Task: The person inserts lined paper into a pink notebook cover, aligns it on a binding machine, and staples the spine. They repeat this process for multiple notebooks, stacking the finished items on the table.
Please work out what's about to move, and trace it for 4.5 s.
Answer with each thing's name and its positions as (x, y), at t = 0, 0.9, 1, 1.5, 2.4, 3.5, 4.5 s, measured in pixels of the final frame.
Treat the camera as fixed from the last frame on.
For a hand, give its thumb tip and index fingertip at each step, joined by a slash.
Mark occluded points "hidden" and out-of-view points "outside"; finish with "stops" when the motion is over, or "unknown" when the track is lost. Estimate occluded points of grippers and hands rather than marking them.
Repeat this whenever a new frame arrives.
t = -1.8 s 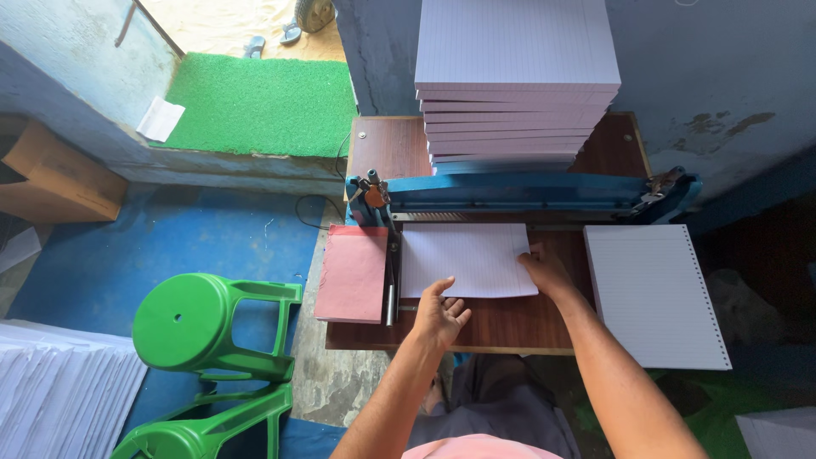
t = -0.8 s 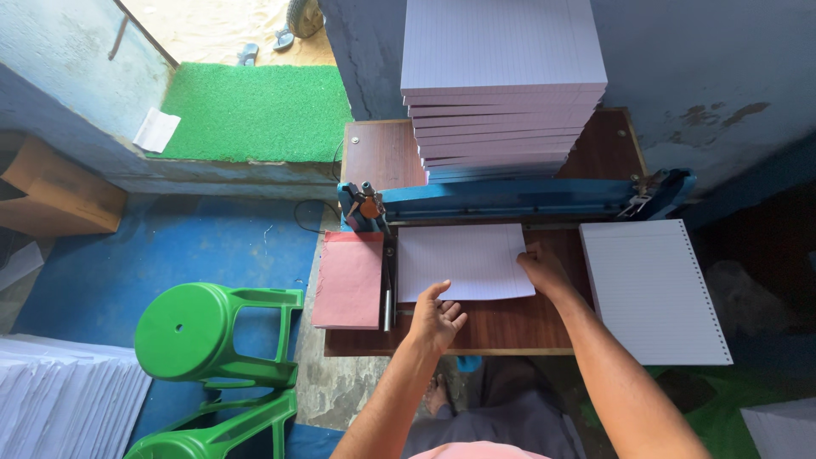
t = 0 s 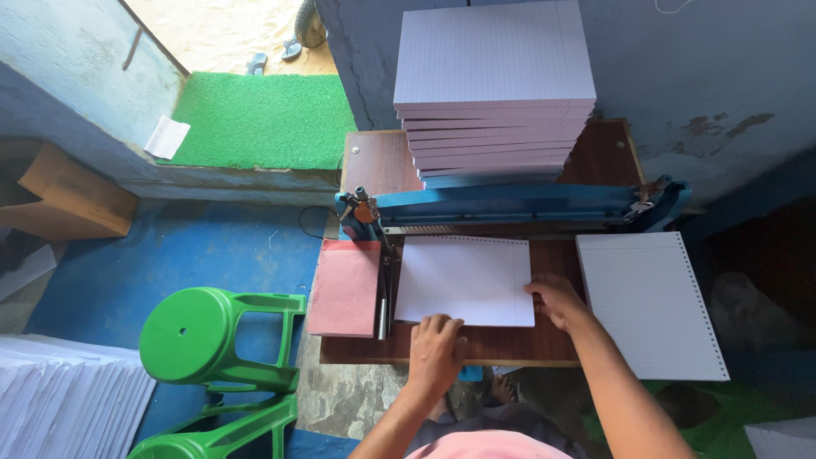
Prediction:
bundle of lined paper: (464, 280) (576, 249) (610, 235) (679, 263) outside outside (668, 319)
left hand: (460, 341)/(458, 321) (554, 258)/(564, 247) (578, 241)/(581, 229) (642, 262)/(631, 260) (810, 268)/(785, 272) (808, 281)/(786, 276) (764, 206)/(752, 182)
right hand: (520, 283)/(521, 278) (604, 271)/(602, 245) (622, 260)/(613, 242) (727, 270)/(719, 254) outside outside outside

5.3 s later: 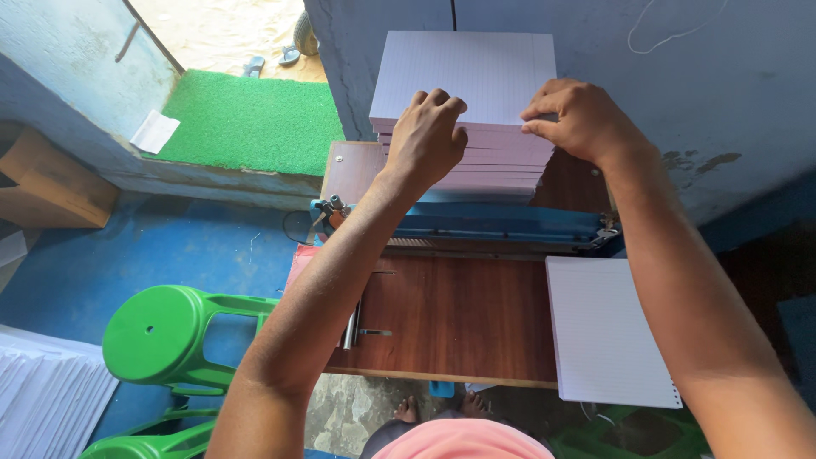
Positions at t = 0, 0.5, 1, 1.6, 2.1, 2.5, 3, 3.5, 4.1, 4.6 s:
bundle of lined paper: (465, 77) (459, 70) (475, 51) (472, 59) (454, 147) (421, 251) (398, 351) (417, 317) (433, 277) (431, 279)
left hand: (457, 129)/(459, 108) (463, 120)/(463, 102) (491, 94)/(493, 87) (478, 94)/(480, 99) (378, 176)/(384, 165) (307, 234)/(297, 228) (294, 326)/(293, 305) (357, 308)/(357, 298) (364, 282)/(360, 260) (360, 285)/(360, 271)
right hand: (525, 129)/(525, 117) (520, 113)/(521, 109) (541, 91)/(542, 87) (545, 112)/(554, 74) (543, 185)/(534, 172) (541, 270)/(536, 260) (523, 335)/(528, 319) (489, 320)/(488, 306) (501, 277)/(495, 262) (502, 279)/(494, 265)

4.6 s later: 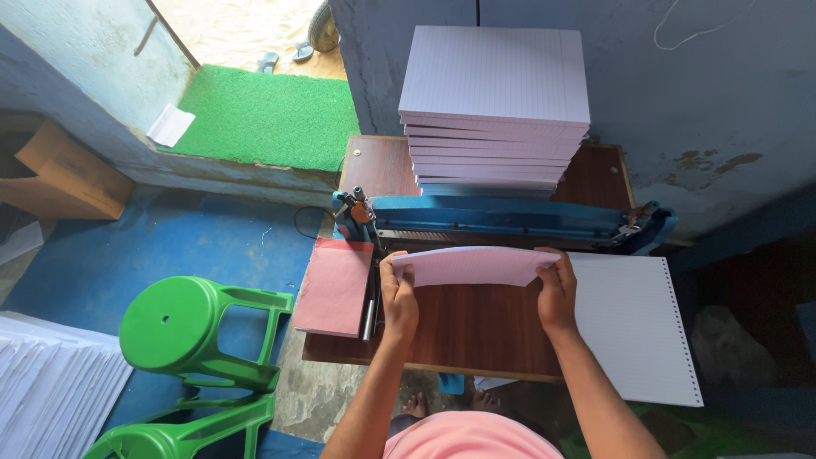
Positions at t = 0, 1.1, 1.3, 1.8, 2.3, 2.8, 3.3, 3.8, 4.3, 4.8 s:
bundle of lined paper: (474, 265) (458, 272) (461, 263) (454, 286) (438, 278) (422, 277) (420, 277) (420, 273) (407, 271) (391, 271)
left hand: (407, 268)/(406, 255) (386, 273)/(391, 267) (386, 270)/(390, 260) (389, 310)/(396, 299) (372, 305)/(369, 280) (403, 328)/(404, 322) (407, 309)/(414, 311) (402, 299)/(406, 309) (386, 292)/(388, 306) (372, 291)/(374, 303)
right hand: (542, 267)/(535, 253) (542, 262)/(537, 262) (542, 262)/(539, 260) (523, 312)/(520, 310) (498, 303)/(497, 300) (480, 298)/(477, 296) (475, 297)/(480, 290) (459, 271)/(466, 272) (441, 267)/(460, 266) (415, 260)/(432, 268)

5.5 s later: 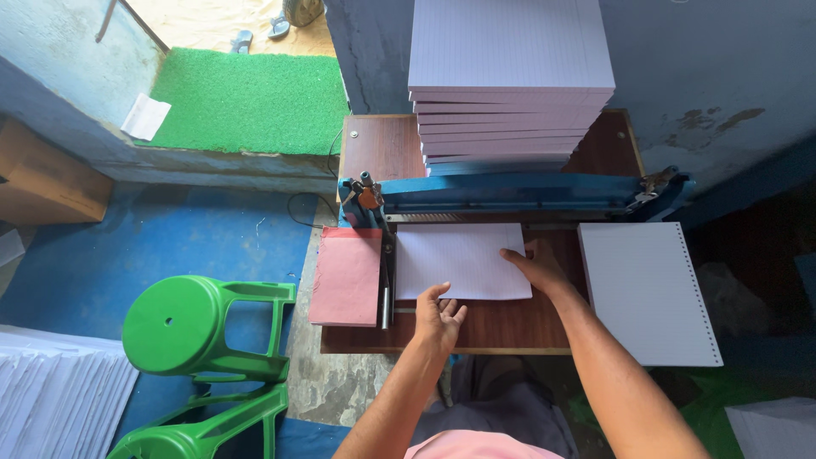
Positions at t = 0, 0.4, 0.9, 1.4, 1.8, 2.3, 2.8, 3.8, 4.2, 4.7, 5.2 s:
bundle of lined paper: (462, 261) (468, 259) (469, 252) (469, 260) (465, 266) (466, 267) (470, 266) (541, 221) (576, 264) (626, 305) (632, 308)
left hand: (445, 285)/(439, 294) (452, 285)/(443, 295) (452, 278)/(443, 287) (453, 285)/(445, 291) (441, 299)/(444, 298) (437, 307)/(441, 307) (482, 325)/(472, 294) (498, 232)/(502, 219) (534, 261)/(532, 255) (591, 299)/(582, 301) (586, 306)/(573, 292)
right hand: (493, 249)/(509, 257) (501, 248)/(521, 247) (503, 244)/(516, 246) (504, 245)/(516, 250) (512, 253)/(519, 248) (521, 264)/(521, 263) (526, 272)/(527, 271) (554, 252)/(554, 235) (632, 272)/(631, 255) (675, 301)/(675, 287) (673, 304)/(677, 290)

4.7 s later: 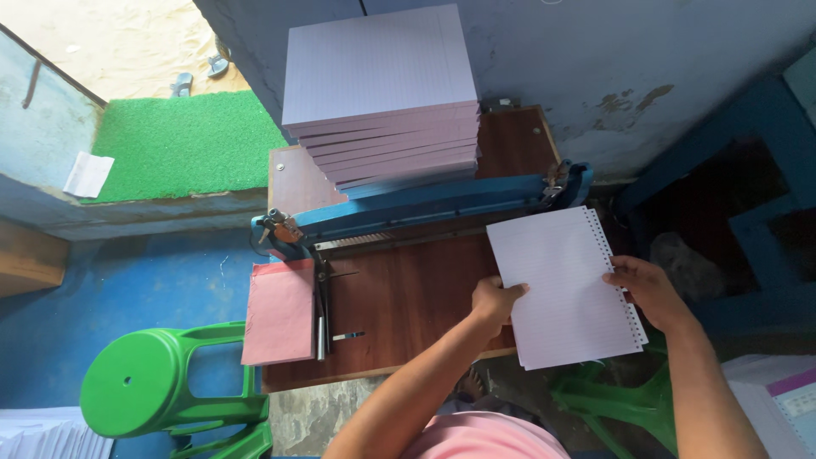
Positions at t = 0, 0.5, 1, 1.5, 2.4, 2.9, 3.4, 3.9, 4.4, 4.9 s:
bundle of lined paper: (562, 287) (572, 287) (571, 285) (572, 287) (578, 284) (574, 301) stops
bundle of lined paper: (377, 65) (377, 65) (377, 65) (377, 65) (377, 65) (377, 65) (377, 65) (398, 51) (398, 48) (394, 56)
left hand: (526, 286)/(521, 288) (524, 293)/(513, 281) (526, 294)/(514, 278) (540, 289)/(520, 281) (528, 277)/(497, 272) (446, 189)/(435, 174) (381, 103)/(369, 81) (378, 106)/(372, 93) (409, 104)/(409, 84) (394, 103)/(400, 94)
right hand: (605, 276)/(607, 262) (607, 278)/(610, 265) (608, 279)/(614, 265) (605, 258)/(615, 255) (622, 236)/(625, 240) (526, 133)/(535, 122) (458, 98)/(458, 85) (460, 90)/(462, 86) (461, 78)/(469, 75) (473, 113)/(475, 86)

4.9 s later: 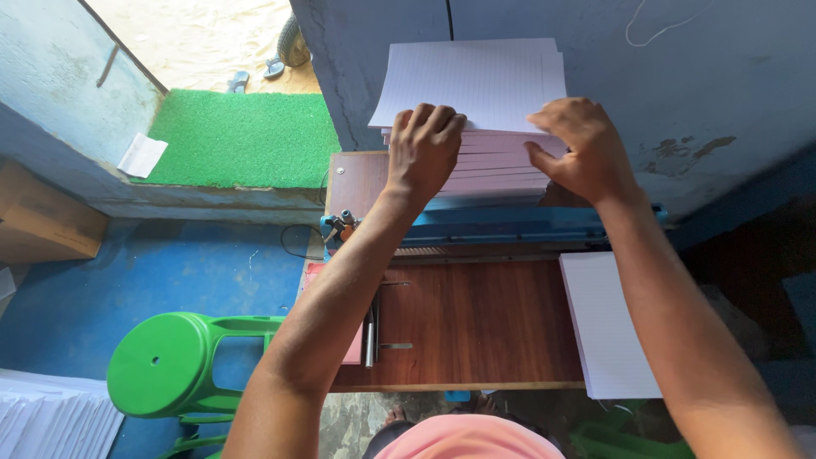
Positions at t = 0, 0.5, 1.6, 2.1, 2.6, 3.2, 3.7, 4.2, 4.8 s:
bundle of lined paper: (469, 87) (482, 114) (490, 235) (475, 293) (479, 288) (476, 285) (475, 282) (477, 293) (472, 295)
left hand: (453, 127)/(460, 120) (404, 141)/(405, 132) (406, 218)/(402, 211) (402, 287)/(402, 273) (404, 286)/(409, 274) (401, 280)/(407, 274) (400, 281)/(407, 277) (401, 294)/(408, 288) (398, 309)/(408, 294)
right hand: (527, 144)/(534, 120) (555, 144)/(549, 128) (585, 231)/(581, 229) (536, 289)/(534, 274) (537, 279)/(535, 272) (537, 274)/(536, 265) (548, 274)/(548, 266) (570, 277)/(556, 278) (549, 299)/(545, 293)

